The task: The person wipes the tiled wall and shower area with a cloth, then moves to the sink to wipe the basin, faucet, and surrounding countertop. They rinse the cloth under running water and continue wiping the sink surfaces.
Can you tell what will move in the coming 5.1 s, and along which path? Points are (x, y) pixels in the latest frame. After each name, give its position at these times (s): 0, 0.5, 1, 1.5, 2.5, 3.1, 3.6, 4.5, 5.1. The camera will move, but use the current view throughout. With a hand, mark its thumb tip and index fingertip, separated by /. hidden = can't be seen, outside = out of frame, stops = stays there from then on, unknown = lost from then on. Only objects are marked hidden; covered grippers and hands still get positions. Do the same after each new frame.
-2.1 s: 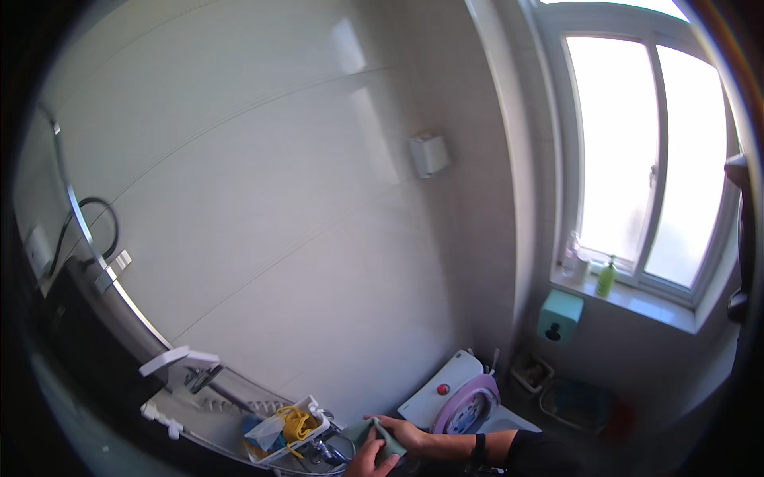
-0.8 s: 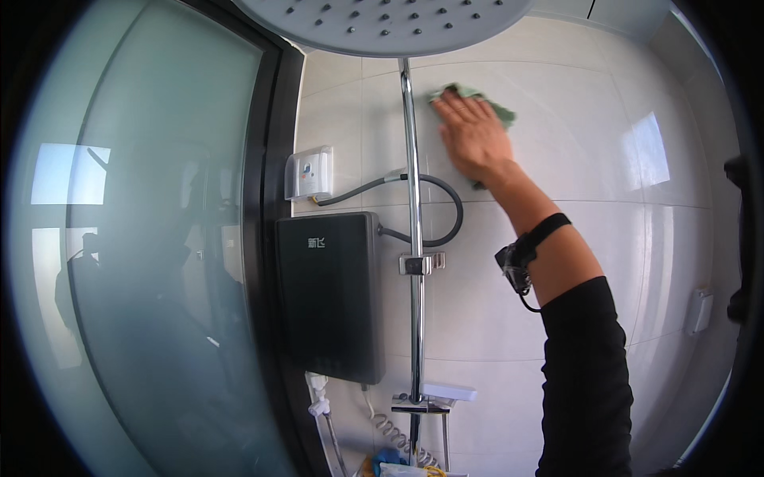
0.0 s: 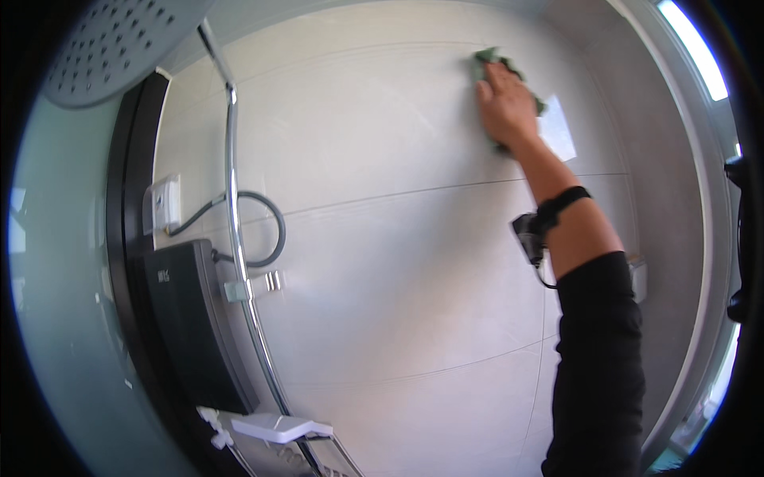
green cleaning cloth: (506, 93) (537, 122) (477, 191) (431, 176) (368, 338) (413, 430) outside outside outside
left hand: outside (202, 471)/(203, 469) (204, 427)/(173, 397) (215, 410)/(177, 380) (219, 432)/(183, 403) outside/(220, 476) outside outside unknown
right hand: (481, 82)/(492, 61) (521, 121)/(529, 99) (462, 211)/(460, 176) (435, 203)/(414, 171) (374, 364)/(354, 349) (418, 444)/(403, 441) outside outside unknown

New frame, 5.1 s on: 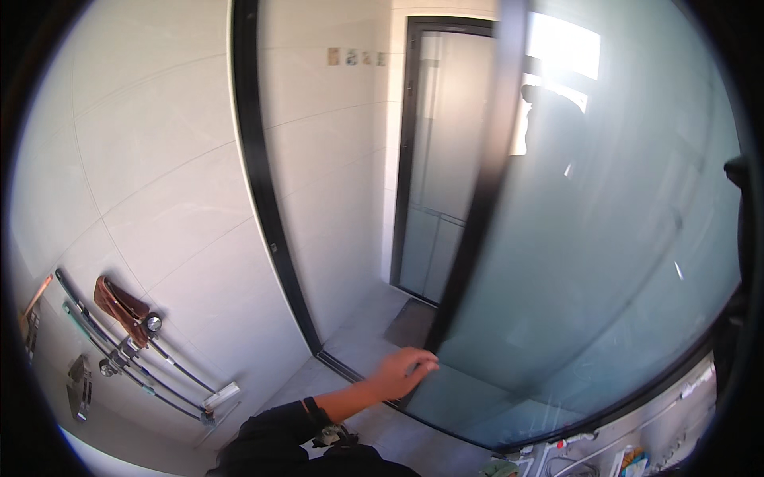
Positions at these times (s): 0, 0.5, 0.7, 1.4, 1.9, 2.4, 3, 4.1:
green cleaning cloth: (500, 469) (417, 411) (380, 374) (383, 297) (429, 271) (468, 278) (515, 306) (555, 326)
frosted glass sliding door: (597, 238) (581, 288) (532, 337) stops
left hand: (431, 367)/(433, 357) (368, 362)/(374, 362) (376, 367)/(382, 353) (378, 285)/(387, 286) (426, 260)/(429, 265) (468, 266)/(469, 274) (526, 302)/(520, 312) (560, 314)/(559, 329)
right hand: (511, 457)/(499, 452) (422, 404)/(424, 399) (388, 375)/(389, 370) (383, 299)/(391, 300) (437, 265)/(441, 270) (471, 276)/(472, 282) (514, 303)/(526, 313) (561, 340)/(557, 342)

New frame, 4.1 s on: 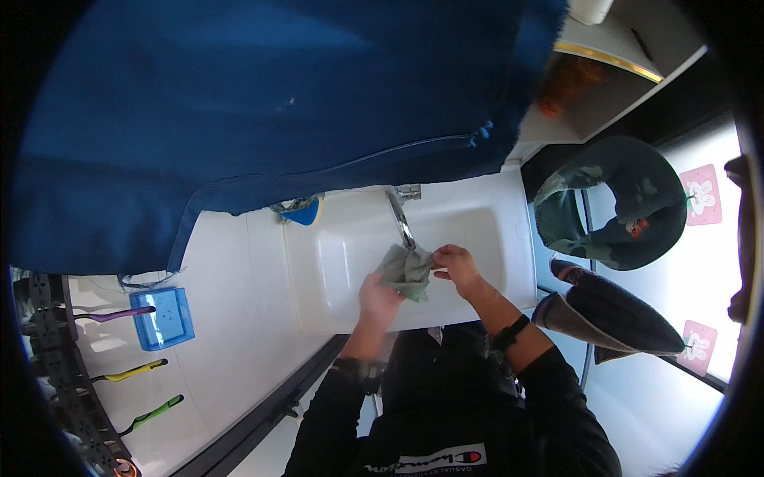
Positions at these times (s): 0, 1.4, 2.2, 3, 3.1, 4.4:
green cleaning cloth: (406, 271) (296, 248) (300, 242) (313, 230) (305, 224) (394, 209)
small clear bottle with metallic cap: (283, 213) (283, 213) (297, 214) (405, 283) (407, 284) (451, 299)
left hand: (379, 270)/(398, 256) (324, 252)/(302, 241) (323, 255)/(303, 238) (341, 224)/(332, 208) (331, 223)/(321, 208) (406, 231)/(408, 215)
right hand: (432, 253)/(430, 254) (471, 277)/(467, 264) (308, 233)/(303, 228) (420, 300)/(417, 294) (422, 300)/(419, 294) (462, 312)/(461, 307)

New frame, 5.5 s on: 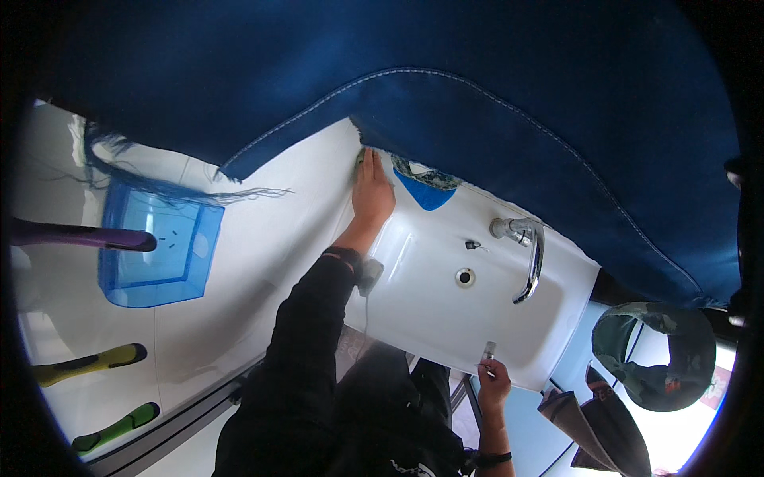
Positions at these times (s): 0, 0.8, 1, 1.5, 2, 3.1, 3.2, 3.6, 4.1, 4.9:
green cleaning cloth: (365, 163) (353, 214) (353, 243) (370, 158) (417, 236) (356, 237) (357, 236) (356, 233) (356, 235) (362, 201)
small clear bottle with metallic cap: (488, 354) (469, 304) (468, 307) (476, 321) (473, 312) (395, 170) (393, 172) (393, 176) (382, 168) (381, 168)
small black clip: (473, 244) hidden hidden hidden (460, 326) (373, 175) stops
left hand: (383, 180)/(375, 154) (368, 242)/(368, 217) (359, 266)/(364, 244) (388, 182)/(384, 155) (412, 254)/(423, 239) (370, 280)/(365, 246) (370, 280)/(365, 246) (370, 281)/(365, 247) (370, 280)/(365, 247) (378, 229)/(377, 206)
right hand: (481, 367)/(483, 363) (468, 310)/(470, 300) (464, 316)/(467, 307) (469, 329)/(476, 323) (462, 314)/(458, 313) (387, 179)/(400, 167) (388, 179)/(400, 166) (386, 182)/(400, 169) (389, 175)/(401, 159) (465, 341)/(467, 333)

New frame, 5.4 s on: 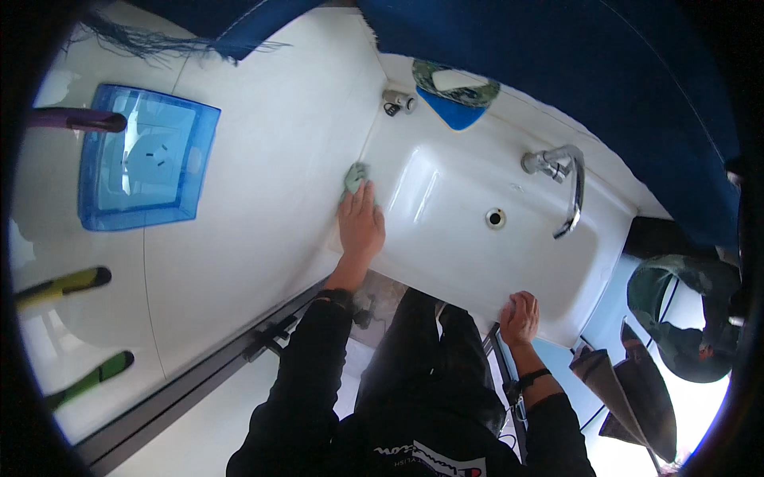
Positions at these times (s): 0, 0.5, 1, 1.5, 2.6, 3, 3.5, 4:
green cleaning cloth: (356, 180) (369, 242) (461, 279) (465, 317) (412, 260) (526, 306) (512, 302) (499, 297)
left hand: (377, 208)/(370, 182) (390, 268)/(383, 245) (472, 308)/(474, 286) (447, 302)/(466, 294) (357, 280)/(351, 270) (402, 237)/(393, 212) (397, 232)/(390, 209) (388, 232)/(387, 210)
right hand: (507, 305)/(513, 297) (503, 301)/(508, 295) (503, 300)/(507, 292) (469, 312)/(470, 299) (391, 263)/(405, 241) (514, 306)/(525, 294) (492, 300)/(500, 291) (480, 305)/(494, 284)

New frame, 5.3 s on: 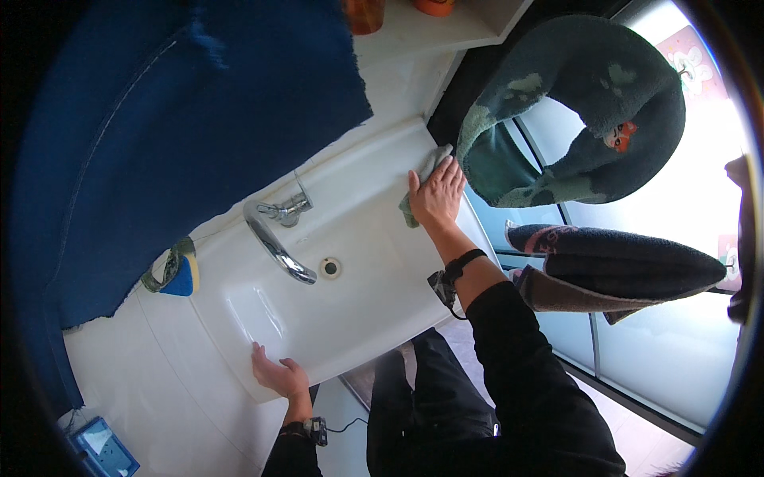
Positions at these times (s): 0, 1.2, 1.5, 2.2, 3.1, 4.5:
green cleaning cloth: (425, 187) (407, 165) (410, 161) (410, 155) (402, 162) (356, 176)
left hand: (280, 363)/(258, 347) (285, 364)/(266, 345) (283, 365)/(267, 347) (285, 365)/(270, 350) (282, 363)/(271, 351) (281, 362)/(278, 354)
right hand: (412, 172)/(451, 157) (407, 145)/(429, 130) (449, 155)/(442, 147) (392, 148)/(417, 130) (387, 161)/(390, 141) (349, 199)/(350, 179)

